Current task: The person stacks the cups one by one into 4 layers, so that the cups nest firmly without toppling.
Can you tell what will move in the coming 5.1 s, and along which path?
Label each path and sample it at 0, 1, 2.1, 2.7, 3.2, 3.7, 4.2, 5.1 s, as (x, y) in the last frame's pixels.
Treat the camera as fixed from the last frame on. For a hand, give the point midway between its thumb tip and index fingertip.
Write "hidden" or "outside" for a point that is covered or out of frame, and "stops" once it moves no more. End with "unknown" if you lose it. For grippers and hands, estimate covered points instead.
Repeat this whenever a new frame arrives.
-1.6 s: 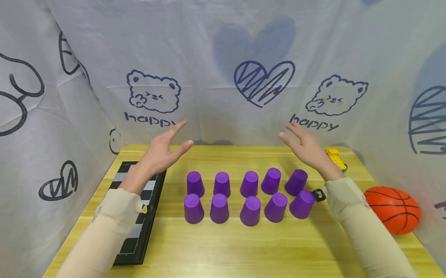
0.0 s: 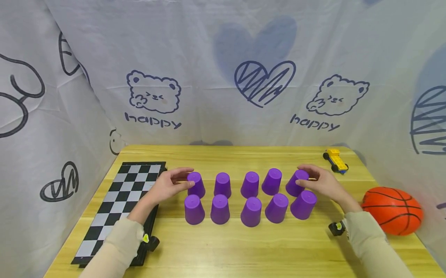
purple plastic cup: (297, 183) (294, 161) (251, 144) (250, 149) stops
purple plastic cup: (196, 185) (196, 185) (196, 185) (195, 185) (195, 185) (197, 179) (211, 146) (231, 145)
left hand: (193, 175) (195, 174) (195, 177) (195, 177) (195, 177) (196, 169) (210, 139) (231, 138)
right hand: (291, 172) (289, 154) (247, 137) (246, 142) (247, 142) (263, 137) (288, 155) (304, 190)

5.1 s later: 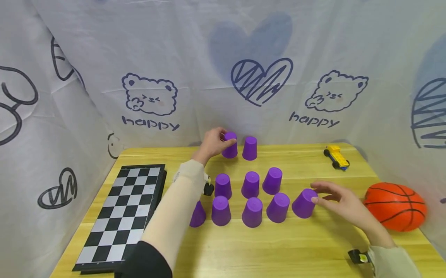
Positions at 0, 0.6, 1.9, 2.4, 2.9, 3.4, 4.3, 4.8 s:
purple plastic cup: (305, 203) (304, 203) (306, 199) (297, 163) (279, 151) (272, 151) (268, 149) (268, 149)
left hand: (230, 138) (233, 143) (225, 134) (215, 151) (192, 182) (189, 198) (194, 202) (194, 202)
right hand: (305, 189) (303, 192) (304, 187) (293, 155) (276, 143) (268, 144) (264, 141) (264, 143)

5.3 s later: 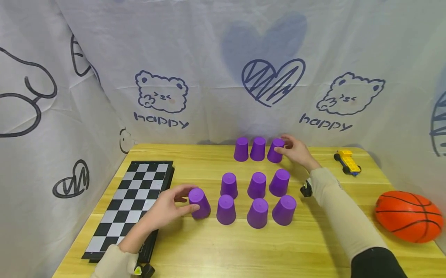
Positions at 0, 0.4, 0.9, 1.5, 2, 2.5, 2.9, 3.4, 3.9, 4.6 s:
purple plastic cup: (199, 203) (199, 184) (203, 165) (214, 151) (216, 150) (222, 150) stops
purple plastic cup: (279, 182) (279, 182) (279, 182) (279, 182) (279, 183) (279, 183) (279, 183) (279, 183) (279, 183) (280, 172)
left hand: (200, 194) (199, 176) (203, 157) (213, 144) (215, 142) (221, 142) (223, 143) (224, 143) (222, 136) (229, 156)
right hand: (274, 142) (279, 143) (283, 157) (280, 169) (279, 172) (278, 173) (278, 173) (278, 173) (277, 174) (278, 164)

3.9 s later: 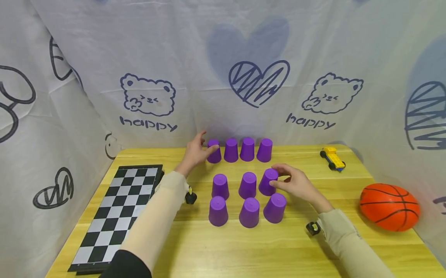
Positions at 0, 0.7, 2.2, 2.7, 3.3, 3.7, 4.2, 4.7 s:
purple plastic cup: (269, 181) (269, 171) (262, 136) (260, 133) stops
left hand: (211, 138) (219, 157) (220, 181) (220, 181) (220, 181) (220, 181) (220, 181) (218, 169)
right hand: (267, 173) (267, 163) (259, 130) (257, 127) (257, 125) (257, 125) (261, 123) (271, 130)

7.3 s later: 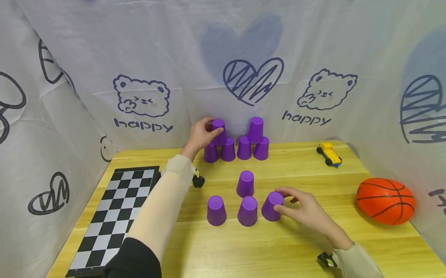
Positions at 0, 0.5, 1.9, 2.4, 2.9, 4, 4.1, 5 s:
purple plastic cup: (272, 206) (272, 206) (252, 134) (244, 126) (240, 128) stops
left hand: (217, 125) (218, 125) (215, 176) (216, 192) (217, 196) (219, 203) stops
right hand: (270, 196) (270, 196) (250, 126) (242, 119) (237, 121) stops

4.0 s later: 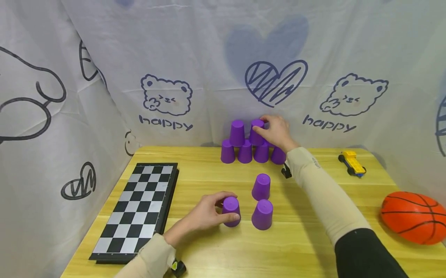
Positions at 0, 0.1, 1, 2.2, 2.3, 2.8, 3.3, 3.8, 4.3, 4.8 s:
purple plastic cup: (231, 212) (231, 212) (232, 211) (232, 137) (234, 134) (243, 118) (245, 114) stops
left hand: (235, 203) (235, 204) (235, 205) (233, 132) (235, 129) (244, 113) (245, 108) stops
right hand: (254, 125) (254, 125) (254, 124) (259, 172) (259, 174) (259, 178) stops

